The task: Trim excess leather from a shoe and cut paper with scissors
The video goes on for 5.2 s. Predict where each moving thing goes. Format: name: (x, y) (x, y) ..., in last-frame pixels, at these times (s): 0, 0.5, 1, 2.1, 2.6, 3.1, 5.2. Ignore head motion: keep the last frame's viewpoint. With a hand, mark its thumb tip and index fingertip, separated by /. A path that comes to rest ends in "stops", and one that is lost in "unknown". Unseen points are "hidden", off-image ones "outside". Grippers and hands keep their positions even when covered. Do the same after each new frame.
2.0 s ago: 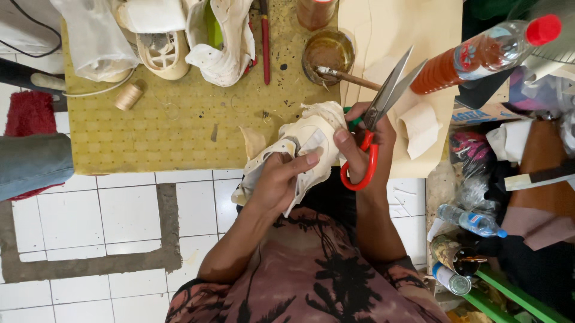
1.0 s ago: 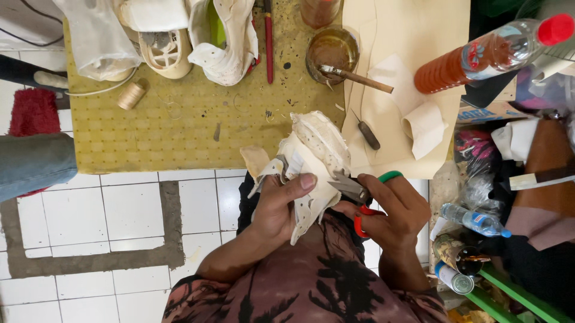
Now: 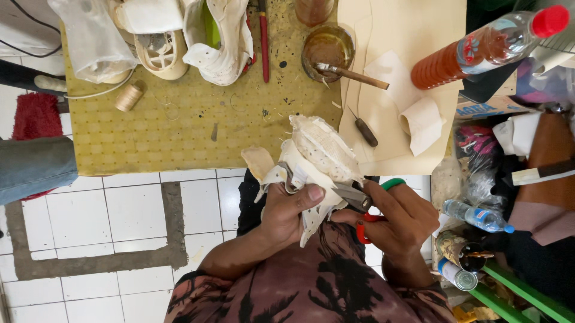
white shoe with green insole and loose leather panels: (312, 168) (312, 169) (313, 170) (306, 166) (304, 166) (300, 166) (254, 187)
scissors with red and green handles: (365, 203) (367, 205) (369, 206) (369, 201) (369, 199) (369, 199) (394, 210)
left hand: (319, 196)/(321, 167) (318, 202)/(319, 166) (324, 210)/(323, 176) (329, 202)/(326, 166) (324, 202)/(322, 169) (321, 204)/(319, 172) (333, 211)/(351, 209)
right hand: (335, 214)/(367, 191) (340, 216)/(369, 194) (342, 214)/(373, 193) (338, 211)/(371, 186) (337, 215)/(368, 183) (341, 207)/(368, 183) (377, 226)/(401, 187)

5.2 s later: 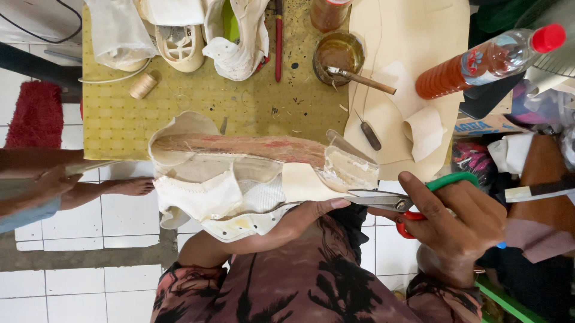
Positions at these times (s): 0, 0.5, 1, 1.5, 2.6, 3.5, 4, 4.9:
white shoe with green insole and loose leather panels: (261, 179) (266, 168) (284, 137) (289, 130) (290, 122) (292, 123) (292, 124) (280, 117)
scissors with red and green handles: (400, 203) (420, 207) (390, 130) (380, 103) (373, 105) (374, 106) (359, 114) (375, 122)
left hand: (337, 207)/(353, 207) (353, 194)/(365, 175) (356, 156)/(343, 169) (347, 145)/(343, 151) (352, 116)/(333, 126) (322, 128)/(320, 123) (311, 140)/(320, 120) (300, 145)/(296, 134)
right hand: (383, 218)/(408, 182) (380, 218)/(406, 178) (361, 141)/(374, 125) (366, 112)/(368, 106) (355, 113)/(361, 107) (356, 108)/(368, 101) (338, 124)/(361, 110) (357, 130)/(376, 116)

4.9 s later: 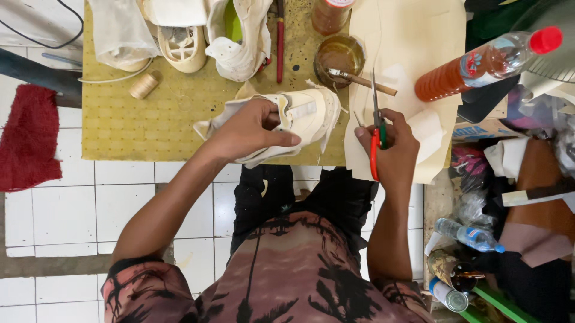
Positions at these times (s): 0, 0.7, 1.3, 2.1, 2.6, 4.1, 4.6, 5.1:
white shoe with green insole and loose leather panels: (283, 121) (268, 122) (268, 122) (268, 122) (268, 122) (267, 123) (268, 120) (266, 117)
awl with dark wooden handle: (361, 128) (361, 128) (361, 128) (361, 128) (361, 128) (361, 128) (321, 142) hidden
left hand: (304, 148)/(300, 138) (242, 133)/(239, 119) (166, 119)/(170, 126) (156, 121)/(165, 131) (276, 236)/(276, 228) (219, 147)/(205, 111) (228, 148)/(212, 109) (231, 148)/(212, 109)
right hand: (359, 134)/(378, 120) (367, 146)/(371, 124) (364, 147)/(376, 128) (363, 143)/(378, 126) (362, 141)/(379, 124) (377, 139)/(380, 115) (306, 161)/(304, 158) (275, 141)/(271, 142)

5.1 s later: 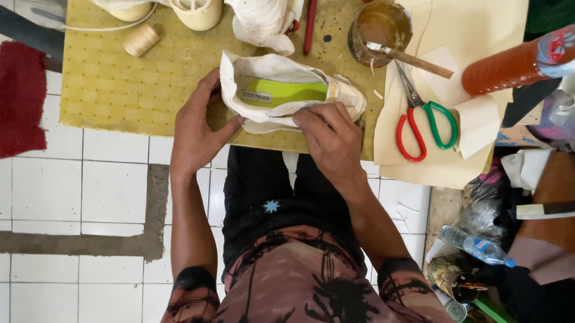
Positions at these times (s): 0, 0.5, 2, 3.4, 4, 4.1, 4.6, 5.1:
white shoe with green insole and loose leather panels: (287, 92) (292, 99) (287, 114) (324, 133) (319, 126) (319, 126) (305, 115) (294, 137)
left hand: (244, 124)/(226, 72) (245, 131)/(225, 77) (299, 165)/(244, 115) (327, 191)/(327, 178) (308, 181)/(317, 170) (304, 178)/(317, 170) (326, 192)/(333, 207) (292, 180)/(260, 129)
right hand: (299, 119)/(295, 120) (346, 119)/(335, 130) (330, 164)/(360, 107) (358, 202)/(404, 143) (344, 189)/(391, 132) (344, 191)/(388, 132) (336, 196)/(368, 141) (315, 229)/(337, 195)

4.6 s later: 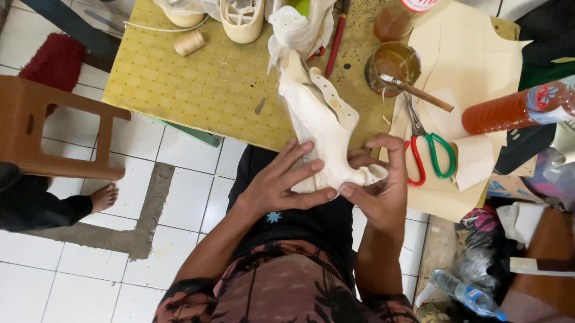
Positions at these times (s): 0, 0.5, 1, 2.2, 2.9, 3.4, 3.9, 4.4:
white shoe with green insole and loose leather panels: (322, 126) (306, 146) (335, 161) (321, 158) (331, 158) (338, 149) (325, 149) (314, 156)
left hand: (333, 195)/(340, 204) (303, 180)/(281, 132) (336, 209)/(310, 145) (312, 181)/(297, 143) (333, 197)/(303, 141) (334, 196)/(301, 137) (326, 201)/(281, 140) (315, 213)/(276, 151)
right hand: (343, 196)/(377, 150) (317, 232)/(341, 202) (341, 206)/(374, 167) (332, 193)/(357, 157) (356, 204)/(390, 152) (360, 185)/(397, 143) (357, 186)/(373, 157) (353, 196)/(359, 181)

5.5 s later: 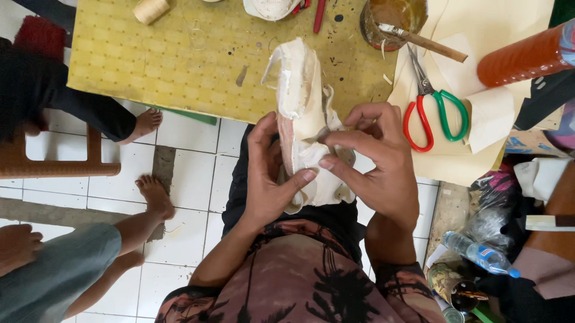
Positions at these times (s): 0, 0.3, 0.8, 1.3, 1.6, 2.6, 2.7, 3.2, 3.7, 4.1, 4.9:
white shoe with green insole and loose leather panels: (307, 130) (315, 134) (310, 139) (304, 139) stops
left hand: (312, 176)/(276, 122) (322, 196)/(285, 118) (317, 183)/(287, 121) (310, 166)/(280, 116) (306, 167)/(272, 122) (313, 162)/(282, 122) (314, 164)/(282, 122) (304, 170)/(281, 123) (304, 164)/(270, 120) (302, 165)/(274, 121) (302, 164)/(278, 121)
right hand: (323, 161)/(328, 145) (323, 165)/(330, 155) (319, 168)/(325, 165) (332, 156)/(343, 131) (320, 162)/(335, 136) (316, 158)/(304, 153) (315, 158)/(308, 157) (320, 157)/(318, 159) (324, 160)/(322, 161) (314, 170)/(303, 159) (308, 178)/(309, 165)

